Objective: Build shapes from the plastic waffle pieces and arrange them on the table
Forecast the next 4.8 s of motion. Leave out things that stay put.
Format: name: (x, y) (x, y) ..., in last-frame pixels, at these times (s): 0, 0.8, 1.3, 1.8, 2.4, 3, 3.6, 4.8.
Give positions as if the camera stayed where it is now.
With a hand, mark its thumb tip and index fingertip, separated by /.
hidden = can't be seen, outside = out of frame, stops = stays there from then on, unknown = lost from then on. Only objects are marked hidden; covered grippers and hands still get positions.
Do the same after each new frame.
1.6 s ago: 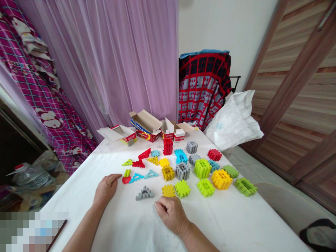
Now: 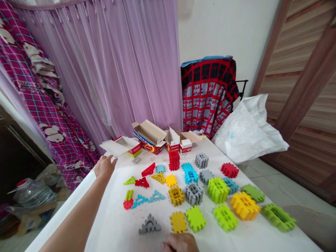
pale gray window waffle piece: (136, 160) (136, 160) hidden hidden (161, 179) (190, 230) (195, 235) (194, 186)
left hand: (115, 157)/(112, 156) (118, 159)/(116, 154) (136, 162)/(134, 158) unknown

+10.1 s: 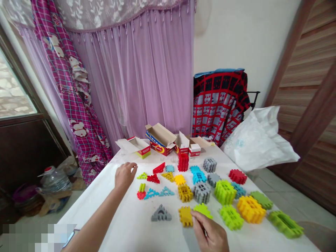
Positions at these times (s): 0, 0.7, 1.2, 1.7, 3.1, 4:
open red and green cardboard box: (138, 147) (139, 146) (121, 167) (113, 218) (99, 229) (127, 223)
left hand: (136, 167)/(137, 167) (143, 151)/(141, 152) (112, 183)/(112, 185) outside outside outside

